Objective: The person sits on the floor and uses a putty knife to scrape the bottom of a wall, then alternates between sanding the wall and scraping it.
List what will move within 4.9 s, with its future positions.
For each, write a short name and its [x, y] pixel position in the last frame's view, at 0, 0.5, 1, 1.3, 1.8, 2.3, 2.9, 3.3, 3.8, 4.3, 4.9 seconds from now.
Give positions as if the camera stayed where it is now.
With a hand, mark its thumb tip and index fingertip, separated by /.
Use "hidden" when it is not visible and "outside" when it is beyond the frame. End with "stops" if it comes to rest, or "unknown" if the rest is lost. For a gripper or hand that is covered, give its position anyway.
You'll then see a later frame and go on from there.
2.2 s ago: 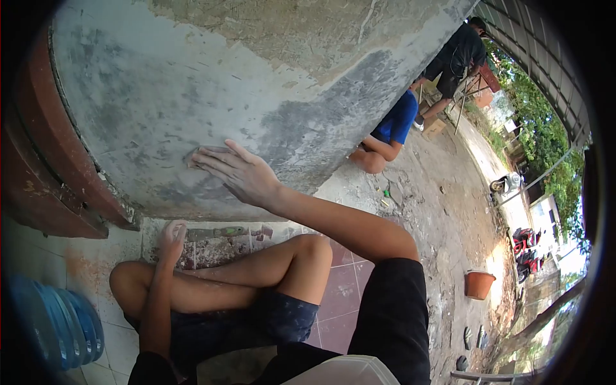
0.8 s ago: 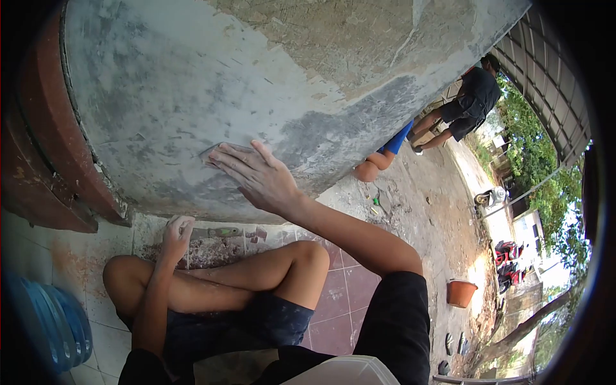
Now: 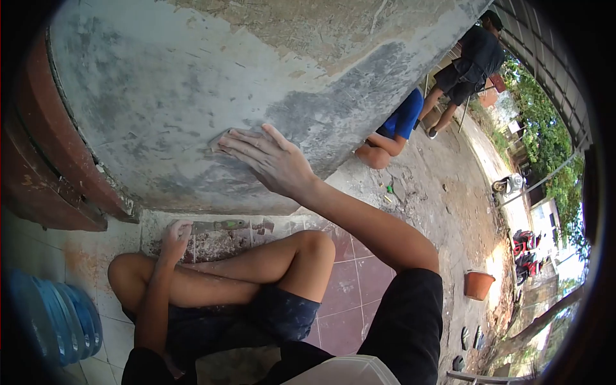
small piece of sandpaper: [223, 141] [140, 146] [189, 140] [241, 136] [111, 138] [233, 134] [123, 146] [257, 130] [142, 137] [201, 126] [133, 110]
left hand: [188, 226]/[189, 224] [189, 226]/[190, 223] [186, 230]/[188, 227] [188, 224]/[189, 222] [181, 229]/[184, 226] [189, 217]/[186, 207] [176, 226]/[176, 221] [186, 226]/[186, 219] [189, 234]/[190, 226] [187, 233]/[186, 225] [192, 229]/[191, 221]
right hand: [252, 166]/[223, 146] [165, 178]/[135, 155] [216, 171]/[188, 145] [256, 168]/[239, 139] [134, 171]/[107, 141] [255, 166]/[229, 138] [147, 175]/[120, 152] [274, 165]/[255, 134] [170, 171]/[140, 142] [229, 161]/[202, 129] [157, 154]/[132, 112]

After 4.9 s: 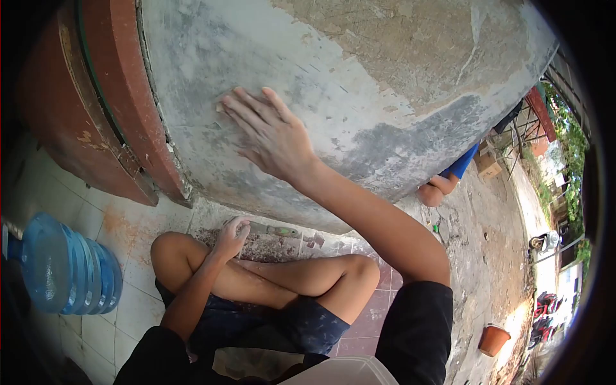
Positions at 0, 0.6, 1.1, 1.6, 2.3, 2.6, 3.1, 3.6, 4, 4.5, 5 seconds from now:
small piece of sandpaper: [226, 102] [332, 153] [245, 145] [312, 152] [227, 127] [301, 146] [254, 123] [297, 149] [300, 150] [248, 136] [320, 158]
left hand: [248, 227]/[249, 219] [245, 229]/[244, 220] [252, 232]/[252, 224] [254, 240]/[255, 225] [254, 241]/[255, 227] [255, 241]/[256, 226] [255, 235]/[257, 223] [251, 237]/[252, 226] [255, 236]/[257, 225] [254, 241]/[256, 235] [259, 239]/[262, 235]
right hand: [241, 150]/[227, 104] [341, 186]/[332, 155] [266, 180]/[241, 150] [332, 186]/[313, 158] [245, 163]/[224, 130] [314, 179]/[301, 148] [268, 161]/[252, 128] [310, 180]/[296, 151] [314, 185]/[298, 152] [271, 170]/[248, 137] [339, 189]/[320, 160]

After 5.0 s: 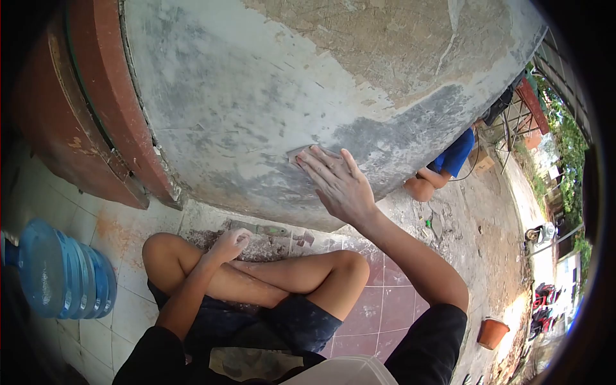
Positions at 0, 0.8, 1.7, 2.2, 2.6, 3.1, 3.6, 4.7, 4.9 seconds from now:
small piece of sandpaper: [302, 155] [325, 166] [283, 155] [254, 142] [215, 137] [325, 153] [212, 152] [253, 237] [253, 236]
left hand: [248, 239]/[250, 235] [245, 243]/[248, 242] [245, 243]/[246, 242] [246, 238]/[250, 236] [239, 235]/[243, 233] [251, 226]/[253, 223] [241, 230]/[244, 227] stops
right hand: [323, 186]/[301, 158] [347, 196]/[323, 171] [308, 186]/[285, 157] [275, 177]/[256, 144] [237, 168]/[215, 139] [338, 191]/[322, 156] [234, 175]/[211, 159] [258, 228]/[251, 229] [258, 227]/[250, 228]

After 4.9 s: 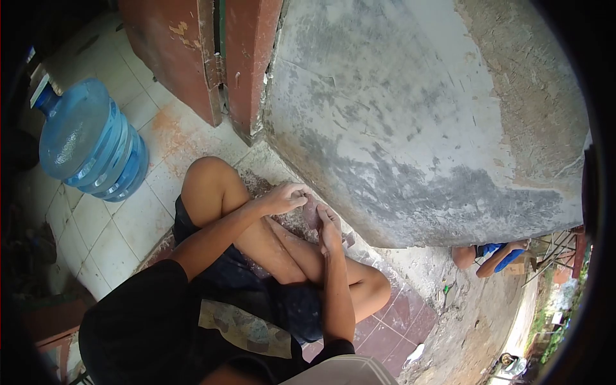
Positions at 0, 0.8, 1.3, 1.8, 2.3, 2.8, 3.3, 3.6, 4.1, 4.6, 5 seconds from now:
small piece of sandpaper: [311, 211] [312, 203] [309, 205] [302, 200] [314, 210] [315, 209] [278, 103] [314, 85] [314, 54] outside [309, 115]
left hand: [305, 201]/[309, 196] [304, 196]/[307, 190] [304, 198]/[309, 194] [301, 198]/[305, 194] [305, 204]/[308, 200] [309, 198]/[306, 192] [272, 105]/[270, 108] [322, 102]/[307, 79] [341, 88]/[313, 51] [373, 37]/outside [334, 139]/[308, 107]
right hand: [320, 205]/[312, 201] [309, 213]/[312, 211] [306, 214]/[309, 216] [318, 210]/[340, 194] [309, 210]/[310, 209] [315, 205]/[314, 200] [306, 209]/[300, 204] [295, 213]/[293, 209] [290, 213]/[288, 211] [292, 212]/[292, 210] [294, 211]/[292, 208]

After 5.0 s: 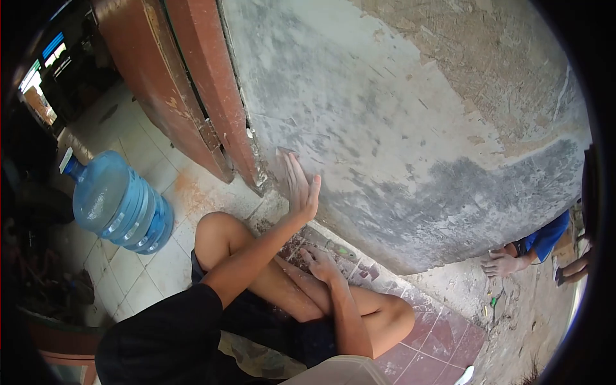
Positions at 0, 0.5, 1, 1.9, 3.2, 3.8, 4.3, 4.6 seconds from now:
small piece of sandpaper: [287, 158] [254, 38] [262, 63] hidden [271, 146] [279, 163] [230, 9] [274, 130]
left hand: [315, 175]/[287, 150] [289, 64]/[259, 28] [287, 94]/[266, 57] outside [314, 166]/[277, 139] [314, 179]/[281, 156] [255, 24]/[238, 5] [307, 152]/[274, 123]

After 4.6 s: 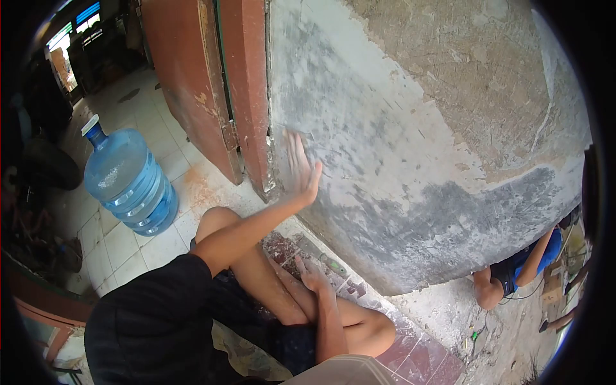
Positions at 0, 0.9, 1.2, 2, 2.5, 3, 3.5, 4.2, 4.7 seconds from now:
small piece of sandpaper: [294, 141] [282, 167] [281, 119] [304, 70] [326, 144] [321, 148] [323, 56] [323, 81] [314, 117]
left hand: [319, 164]/[294, 135] [305, 184]/[282, 160] [310, 144]/[287, 113] [333, 109]/[313, 67] [348, 187]/[330, 144] [348, 191]/[329, 146] [353, 94]/[330, 53] [352, 125]/[327, 77] [332, 155]/[314, 115]

